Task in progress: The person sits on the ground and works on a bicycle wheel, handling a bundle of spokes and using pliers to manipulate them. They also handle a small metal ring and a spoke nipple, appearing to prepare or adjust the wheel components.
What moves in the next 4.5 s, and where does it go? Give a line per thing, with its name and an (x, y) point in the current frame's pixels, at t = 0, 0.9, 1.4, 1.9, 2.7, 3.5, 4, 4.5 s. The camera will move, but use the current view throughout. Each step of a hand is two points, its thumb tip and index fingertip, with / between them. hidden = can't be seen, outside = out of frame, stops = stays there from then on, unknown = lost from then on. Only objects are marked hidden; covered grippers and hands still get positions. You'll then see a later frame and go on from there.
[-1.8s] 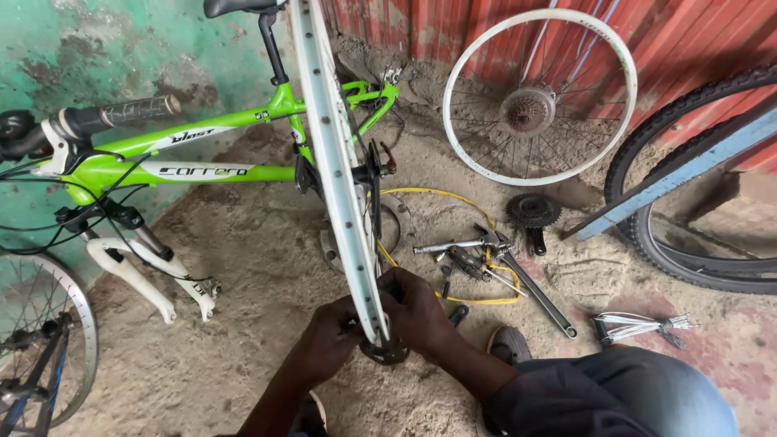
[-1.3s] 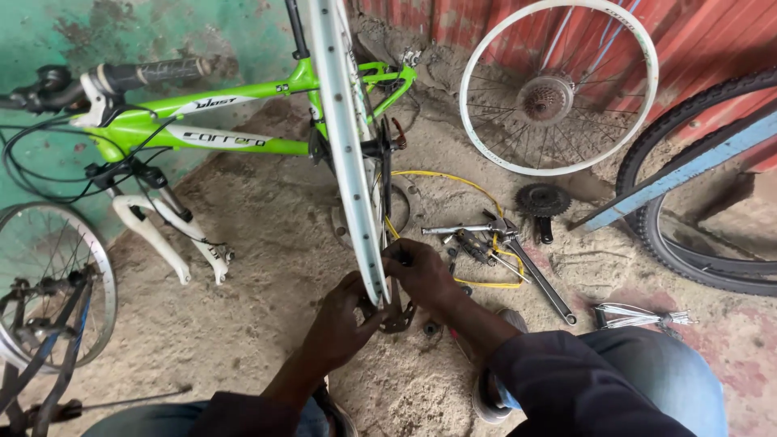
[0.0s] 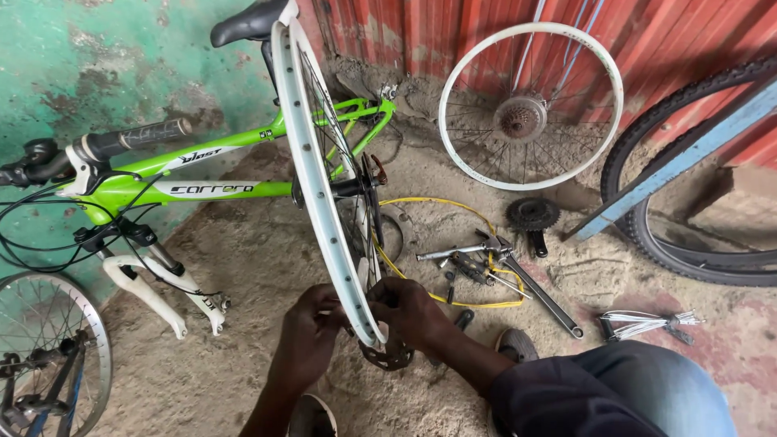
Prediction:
white bicycle wheel with black hub: (333, 186) (329, 190) (328, 186) (350, 184) (331, 187) (337, 190) (337, 196) (340, 198)
single thin black spoke: hidden hidden hidden hidden hidden hidden (371, 240) (409, 229)
left hand: (343, 317)/(345, 295) (378, 328)/(374, 324) (372, 337)/(374, 332) (382, 340)/(386, 333) (355, 334)/(356, 307) (397, 339)/(356, 314) (389, 338)/(359, 302) (390, 343)/(358, 307)
right hand: (370, 312)/(372, 311) (376, 316)/(373, 314) (374, 312)/(374, 311) (380, 318)/(372, 300) (366, 297)/(365, 285) (352, 315)/(361, 287) (366, 311)/(383, 290) (440, 271)/(445, 259)

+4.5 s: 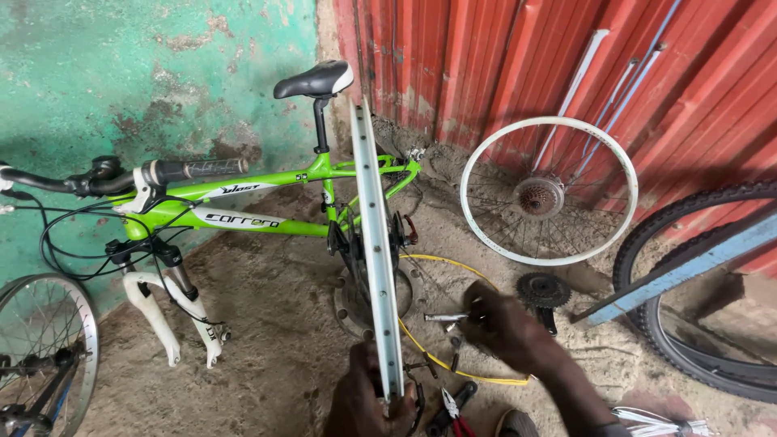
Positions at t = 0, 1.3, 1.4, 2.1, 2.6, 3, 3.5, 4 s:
white bicycle wheel with black hub: (379, 245) (406, 246) (404, 246) (417, 237) (418, 238) (421, 239) (419, 240) (400, 235)
single thin black spoke: (437, 284) (463, 261) (460, 249) (445, 247) (439, 246) hidden hidden hidden
left hand: (406, 393)/(380, 351) (410, 319)/(410, 328) (411, 331)/(420, 335) (426, 324)/(429, 338) (428, 325)/(425, 340) (429, 324)/(430, 340) (427, 327)/(426, 342) (399, 347)/(395, 356)
right hand: (462, 329)/(468, 318) (500, 265)/(501, 268) (500, 254)/(496, 252) (479, 251)/(482, 247) (468, 244)/(467, 240) (474, 256)/(471, 256) (474, 251)/(472, 271) (513, 233)/(505, 233)

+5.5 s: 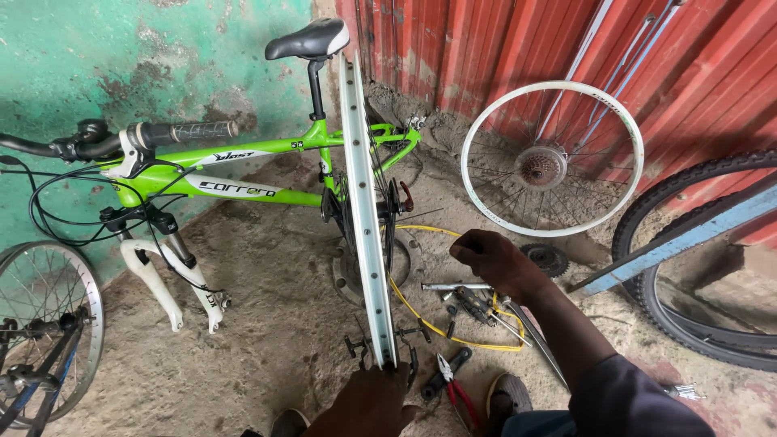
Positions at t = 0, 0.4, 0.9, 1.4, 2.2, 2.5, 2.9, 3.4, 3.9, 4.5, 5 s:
tied bundle of silver spokes on a hub: (677, 392) (677, 392) (677, 392) (647, 378) (536, 251) hidden hidden outside outside outside outside
right hand: (453, 245)/(453, 248) (558, 245)/(555, 227) (514, 337)/(512, 322) (609, 364)/(639, 386) (527, 262)/(516, 241) (267, 394)/(259, 324) (214, 414)/(207, 394) (237, 381)/(257, 384) (265, 308)/(264, 300) (308, 266)/(332, 273) (307, 273)/(311, 289)

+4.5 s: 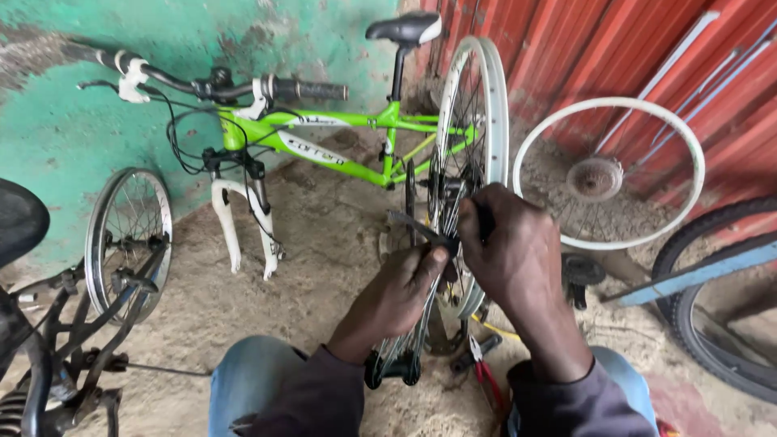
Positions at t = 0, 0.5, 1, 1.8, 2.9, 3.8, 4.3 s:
tied bundle of silver spokes on a hub: (421, 291) (425, 303) (446, 299) (439, 299) (384, 263) (376, 265) (376, 272)
left hand: (437, 248)/(443, 285) (428, 246)/(437, 285) (435, 251)/(449, 268) (418, 250)/(436, 267) (390, 227)/(402, 251) (383, 228)/(403, 260) (379, 230)/(409, 264)
right hand: (464, 207)/(475, 217) (460, 213)/(458, 225) (456, 213)/(454, 226) (468, 204)/(464, 220) (409, 287)/(415, 298) (410, 294)/(419, 305) (411, 292)/(414, 297)

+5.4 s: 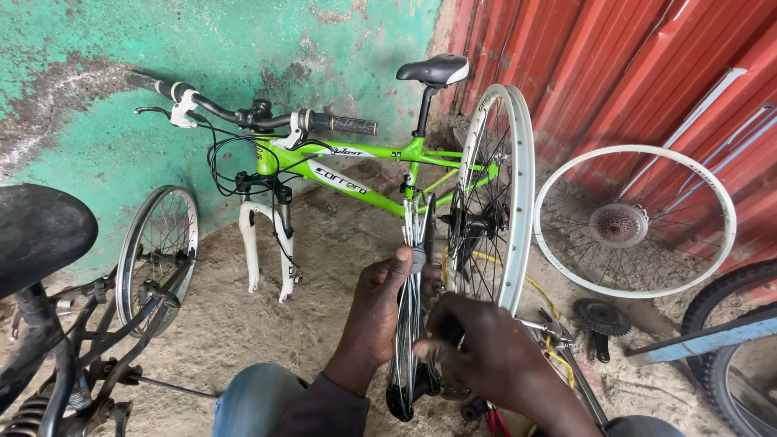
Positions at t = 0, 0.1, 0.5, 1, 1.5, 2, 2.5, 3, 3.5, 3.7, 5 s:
tied bundle of silver spokes on a hub: (410, 310) (408, 307) (400, 303) (406, 297) (395, 314) (393, 314) (390, 324) (394, 329) (387, 303) (395, 316) (436, 353)
left hand: (403, 254)/(424, 276) (397, 251)/(427, 273) (386, 248)/(408, 258) (394, 253)/(413, 253) (365, 241)/(408, 261) (376, 246)/(398, 251) (364, 243)/(400, 268) (356, 251)/(390, 271) (351, 243)/(394, 250) (379, 248)/(414, 265) (444, 287)/(457, 288)
right hand: (414, 349)/(438, 334) (404, 366)/(431, 333) (396, 370)/(424, 327) (430, 328)/(428, 340) (422, 344)/(402, 349) (417, 342)/(417, 354) (402, 366)/(412, 366) (406, 320)/(406, 313) (380, 353)/(393, 318) (399, 364)/(405, 318) (477, 256)/(475, 257)

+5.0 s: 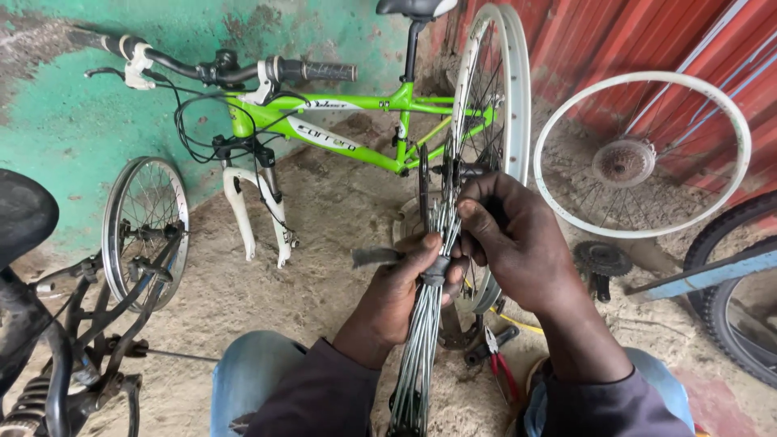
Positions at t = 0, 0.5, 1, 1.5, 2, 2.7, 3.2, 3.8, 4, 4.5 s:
tied bundle of silver spokes on a hub: (425, 313) (423, 307) (398, 299) (360, 274) (387, 257) (368, 267) (352, 280) (325, 288) (329, 289) (332, 283)
left hand: (431, 244)/(445, 244) (425, 238)/(441, 233) (381, 217)/(419, 217) (312, 199)/(349, 203) (383, 226)/(402, 212) (366, 269)/(378, 245) (317, 277)/(368, 281) (244, 302)/(337, 292) (255, 303)/(342, 295) (259, 290)/(341, 283)
right hand: (464, 208)/(462, 210) (461, 220)/(463, 201) (436, 255)/(437, 254) (381, 314)/(389, 280) (404, 287)/(400, 283) (398, 305)/(402, 312) (393, 308)/(411, 304) (373, 332)/(386, 331) stops

